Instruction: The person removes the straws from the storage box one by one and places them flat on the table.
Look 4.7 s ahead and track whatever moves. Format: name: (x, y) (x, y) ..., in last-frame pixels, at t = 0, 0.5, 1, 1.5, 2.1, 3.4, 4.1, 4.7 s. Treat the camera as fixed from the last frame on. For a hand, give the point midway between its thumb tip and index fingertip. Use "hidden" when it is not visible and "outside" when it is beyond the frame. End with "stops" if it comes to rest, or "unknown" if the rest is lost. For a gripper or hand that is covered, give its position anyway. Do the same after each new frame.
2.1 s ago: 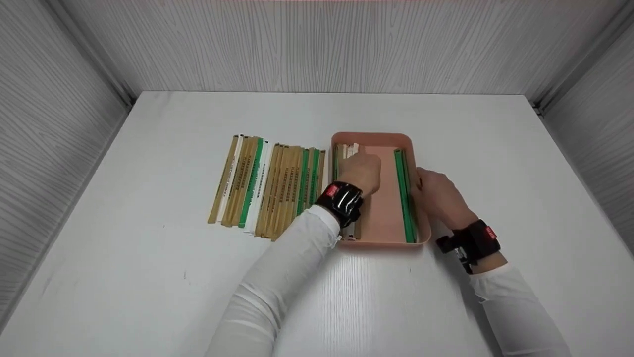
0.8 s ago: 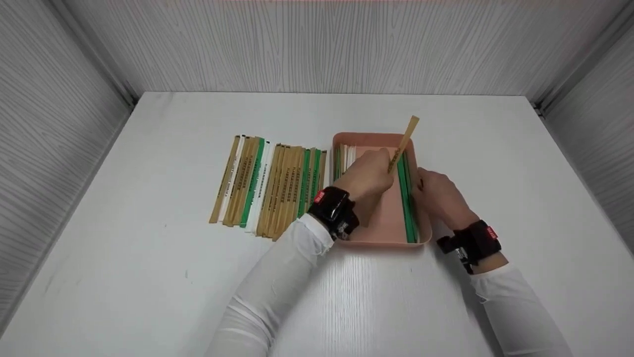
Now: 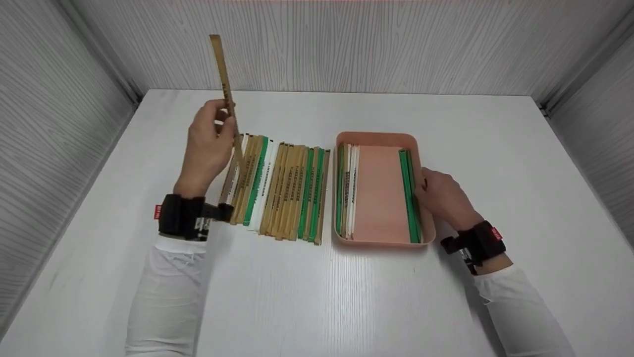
brown paper-wrapped straw: (229, 104) (209, 161) (217, 175) (222, 178) stops
white paper-wrapped straw: (352, 192) (352, 192) (352, 192) (352, 192) (352, 192) (364, 194) (366, 193) (367, 146)
white paper-wrapped straw: (355, 192) (355, 192) (355, 192) (355, 192) (355, 192) (369, 194) stops
left hand: (231, 108) (205, 152) (214, 164) (219, 165) (227, 151) (364, 178) (367, 184) (361, 137)

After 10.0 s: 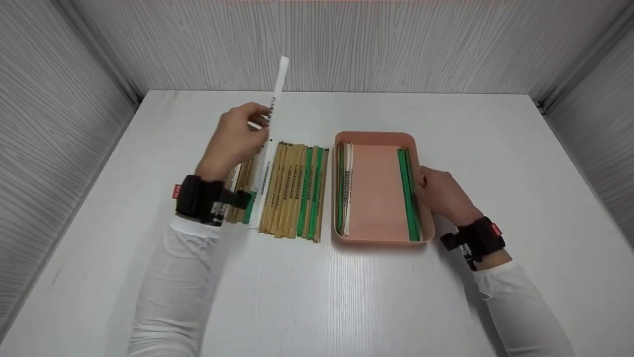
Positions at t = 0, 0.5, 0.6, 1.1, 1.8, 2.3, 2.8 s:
white paper-wrapped straw: (270, 120) (202, 161) (203, 165) (210, 174) (210, 173) (213, 174) hidden
left hand: (266, 116) (199, 150) (199, 155) (206, 162) (205, 164) (209, 165) (236, 130)

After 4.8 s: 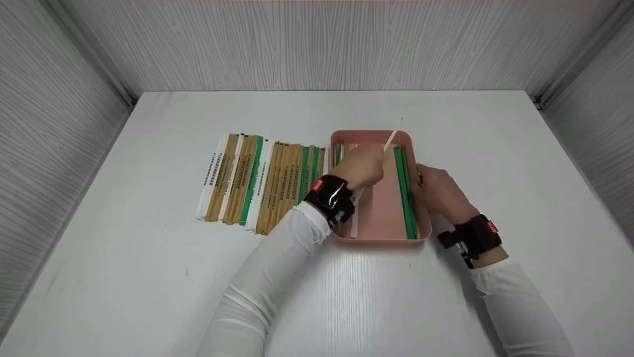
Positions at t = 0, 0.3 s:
white paper-wrapped straw: (371, 172) (369, 153)
left hand: (368, 167) (373, 144)

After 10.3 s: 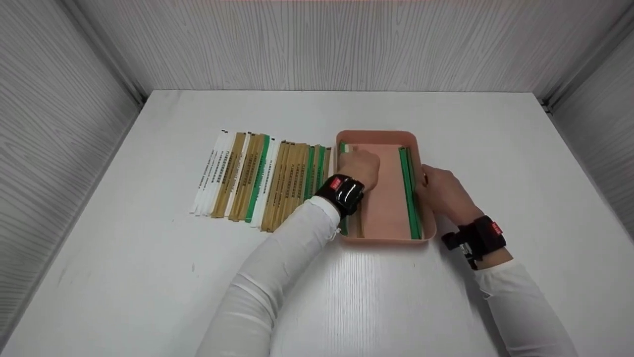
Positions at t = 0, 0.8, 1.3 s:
brown paper-wrapped straw: (359, 191) (385, 176) (395, 147)
left hand: (362, 172) (382, 176) (396, 142)

